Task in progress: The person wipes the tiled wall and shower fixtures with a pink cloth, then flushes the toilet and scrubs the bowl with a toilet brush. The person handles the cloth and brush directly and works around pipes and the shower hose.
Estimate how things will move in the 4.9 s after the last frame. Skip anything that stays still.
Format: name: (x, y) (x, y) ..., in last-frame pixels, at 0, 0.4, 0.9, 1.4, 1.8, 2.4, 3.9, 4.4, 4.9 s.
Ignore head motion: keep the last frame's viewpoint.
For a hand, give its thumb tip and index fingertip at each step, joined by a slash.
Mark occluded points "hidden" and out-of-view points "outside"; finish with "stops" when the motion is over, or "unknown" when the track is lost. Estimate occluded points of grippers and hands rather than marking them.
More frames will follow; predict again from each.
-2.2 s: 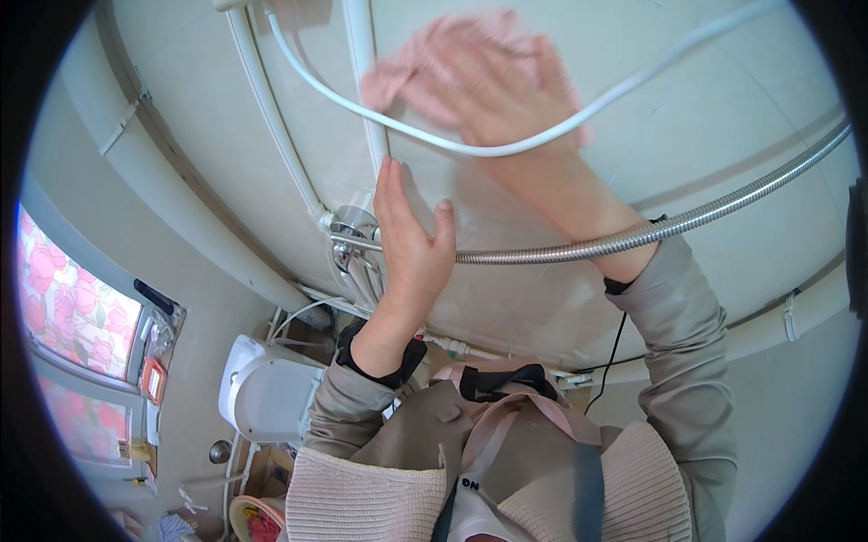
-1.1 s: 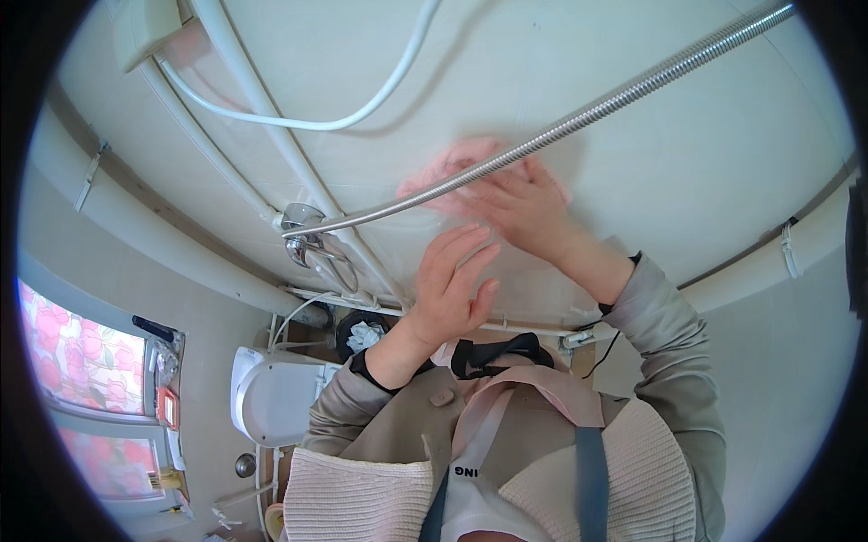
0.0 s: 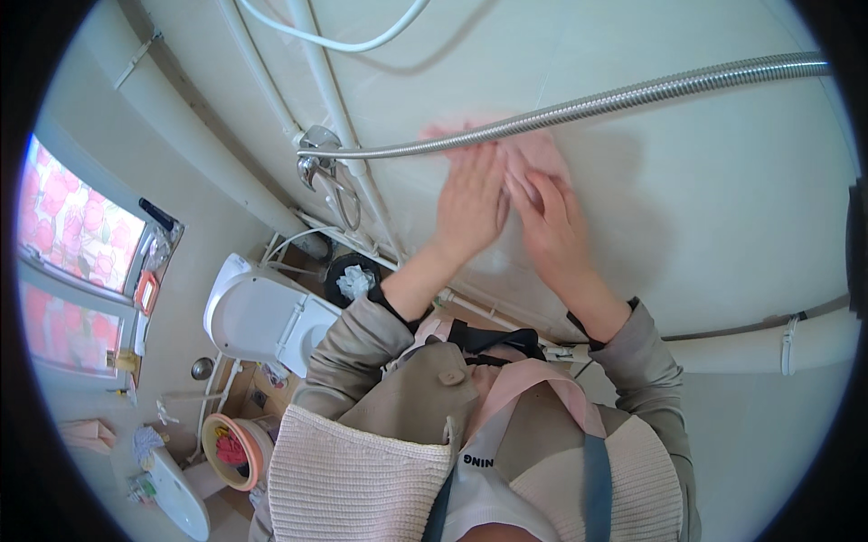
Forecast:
pink cloth: (502, 152) (412, 158) (390, 149) (422, 141) (470, 176) (547, 201) (556, 233) (500, 202) (435, 183)
left hand: (508, 192)/(492, 144) (438, 173)/(410, 141) (405, 176)/(388, 143) (433, 179)/(425, 150) (472, 207)/(472, 177) (546, 239)/(556, 214) (547, 265)/(568, 243) (496, 240)/(503, 209) (452, 222)/(439, 189)
right hand: (526, 212)/(518, 181) (447, 204)/(430, 169) (416, 190)/(400, 163) (454, 192)/(449, 165) (500, 222)/(496, 194) (563, 253)/(576, 224) (573, 272)/(584, 253) (517, 245)/(529, 220) (455, 224)/(458, 195)

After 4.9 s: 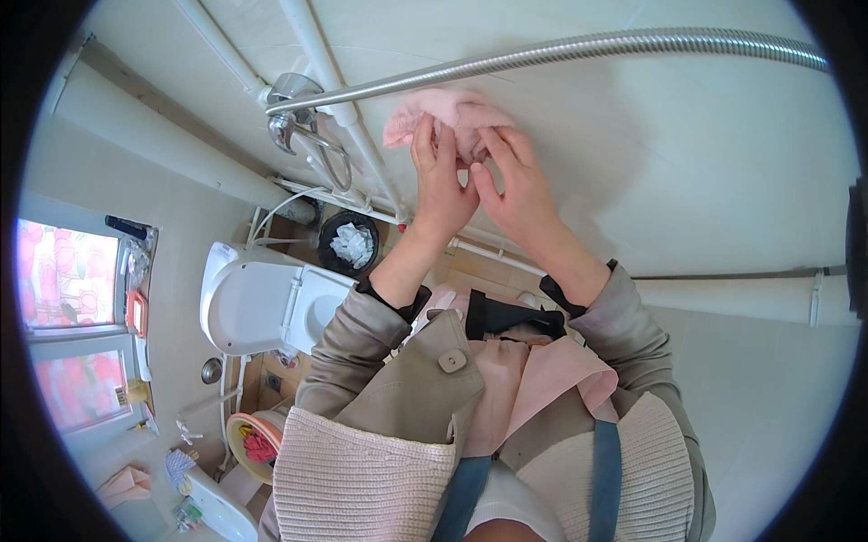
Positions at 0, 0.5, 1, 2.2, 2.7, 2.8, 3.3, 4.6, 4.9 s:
pink cloth: (448, 122) (395, 122) (398, 140) (518, 175) (549, 204) (578, 200) (574, 235) (429, 176) (415, 181)
left hand: (470, 167)/(452, 129) (416, 155)/(391, 119) (420, 171)/(391, 139) (521, 209)/(520, 181) (557, 232)/(557, 206) (583, 235)/(586, 207) (579, 262)/(584, 242) (458, 180)/(447, 174) (427, 178)/(424, 178)
right hand: (482, 170)/(484, 135) (413, 161)/(405, 124) (418, 172)/(409, 144) (539, 210)/(540, 191) (574, 231)/(575, 212) (600, 233)/(602, 211) (594, 255)/(596, 239) (466, 200)/(459, 174) (449, 205)/(440, 183)

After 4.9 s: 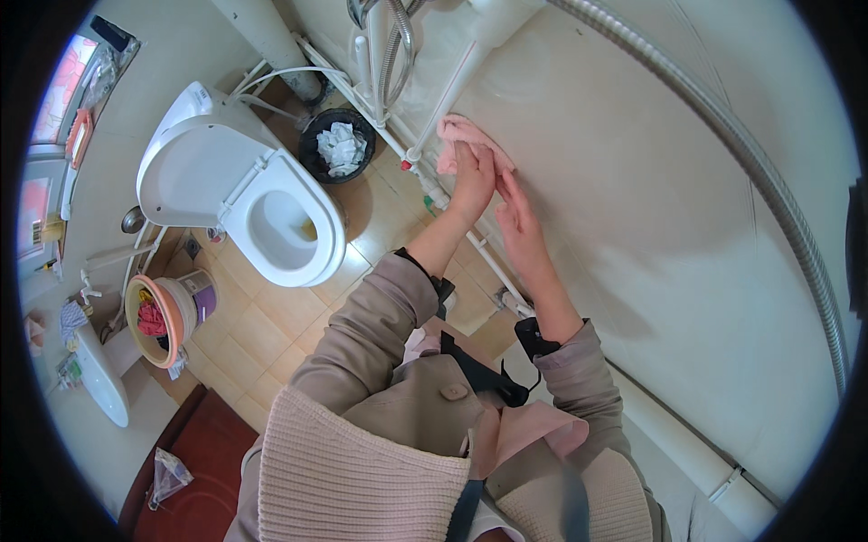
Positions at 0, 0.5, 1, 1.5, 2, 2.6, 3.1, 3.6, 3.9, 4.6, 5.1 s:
pink cloth: (472, 144) (470, 137) (529, 204) (577, 273) (570, 263) (520, 200) (476, 149) (478, 175) (454, 162) (522, 241) (554, 274)
left hand: (485, 148)/(478, 143) (491, 145)/(486, 139) (536, 200)/(529, 191) (576, 265)/(571, 254) (578, 264)/(569, 244) (541, 203)/(512, 173) (495, 152)/(474, 131) (479, 166)/(471, 157) (456, 152)/(458, 154) (517, 230)/(533, 239) (554, 266)/(561, 267)
right hand: (499, 202)/(502, 169) (511, 229)/(518, 201) (546, 273)/(546, 250) (563, 313)/(562, 297) (572, 304)/(574, 282) (545, 249)/(540, 226) (511, 201)/(503, 176) (499, 209)/(493, 198) (506, 228)/(498, 219) (550, 281)/(548, 268) (560, 312)/(563, 296)

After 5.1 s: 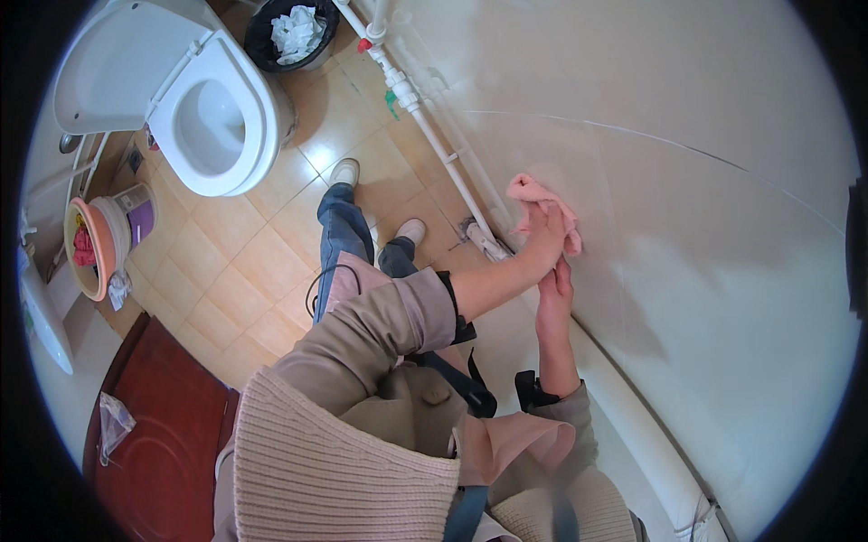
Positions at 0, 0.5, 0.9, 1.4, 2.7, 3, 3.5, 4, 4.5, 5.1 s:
pink cloth: (545, 210) (504, 145) (475, 120) (444, 76) (430, 98) (456, 143) (474, 177) (464, 149) (470, 117) (452, 62)
left hand: (547, 198)/(554, 203) (503, 144)/(505, 140) (482, 112)/(475, 105) (448, 63)/(437, 52) (422, 85)/(435, 92) (450, 130)/(471, 147) (476, 181)/(477, 187) (451, 167)/(448, 162) (474, 135)/(471, 117) (472, 73)/(454, 54)
right hand: (545, 264)/(551, 243) (525, 199)/(518, 181) (499, 161)/(489, 155) (462, 116)/(456, 108) (459, 159)/(454, 157) (468, 184)/(460, 183) (483, 187)/(476, 182) (476, 161)/(475, 151) (486, 151)/(484, 130) (468, 106)/(463, 81)

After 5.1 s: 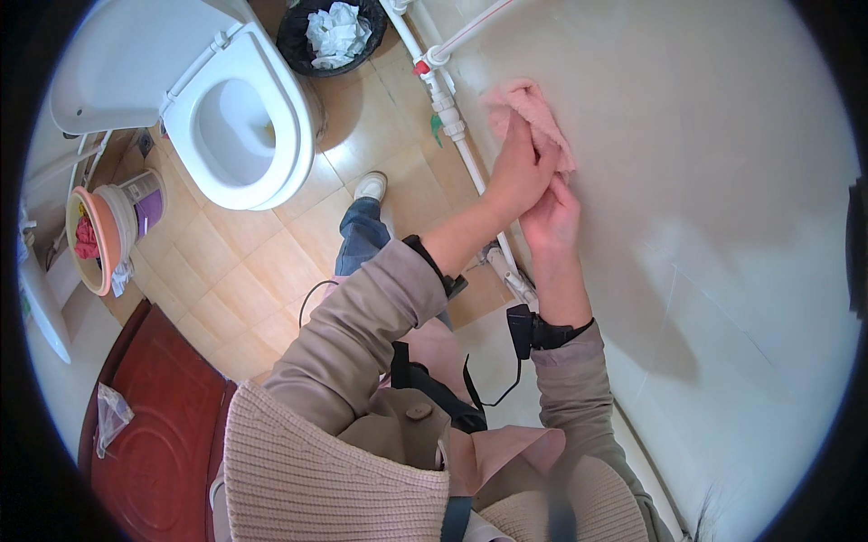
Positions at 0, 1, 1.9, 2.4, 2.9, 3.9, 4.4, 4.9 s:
pink cloth: (530, 122) (530, 152) (619, 238) (674, 244) (684, 159) (770, 106) (805, 157) (832, 249)
left hand: (551, 142)/(531, 111) (545, 163)/(524, 153) (625, 278)/(617, 225) (665, 298)/(675, 230) (696, 209)/(676, 126) (777, 178)/(761, 43) (787, 237)/(829, 124) unknown
right hand: (540, 175)/(534, 141) (546, 185)/(541, 168) (628, 296)/(628, 267) (669, 320)/(663, 295) (694, 253)/(675, 205) (768, 236)/(754, 163) (779, 280)/(779, 206) (776, 349)/(795, 287)

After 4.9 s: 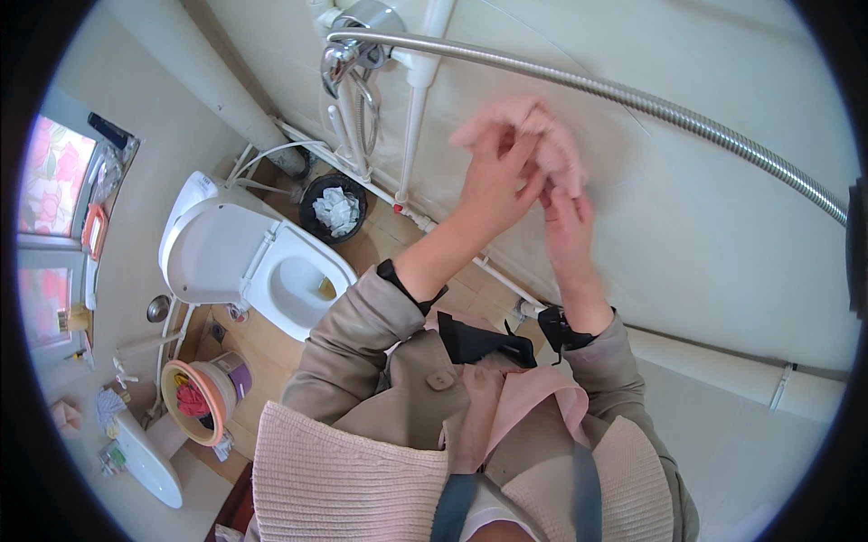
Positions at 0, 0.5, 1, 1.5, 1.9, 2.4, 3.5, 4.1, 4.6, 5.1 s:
pink cloth: (526, 138) (562, 169) (564, 216) (600, 224) (692, 228) (714, 184) (503, 5) (640, 102) (730, 181) (738, 249)
left hand: (538, 175)/(537, 131) (550, 198)/(556, 161) (562, 237)/(571, 208) (594, 256)/(614, 225) (673, 261)/(711, 235) (693, 223)/(736, 196) (528, 59)/outside (651, 166)/(676, 106) (709, 225)/(754, 204) (716, 275)/(756, 274)
right hand: (560, 190)/(551, 162) (585, 213)/(575, 188) (584, 242)/(576, 222) (617, 262)/(613, 237) (693, 299)/(719, 262) (704, 287)/(740, 245) (566, 139)/(585, 69) (696, 225)/(719, 192) (732, 287)/(757, 270) (744, 321)/(769, 314)

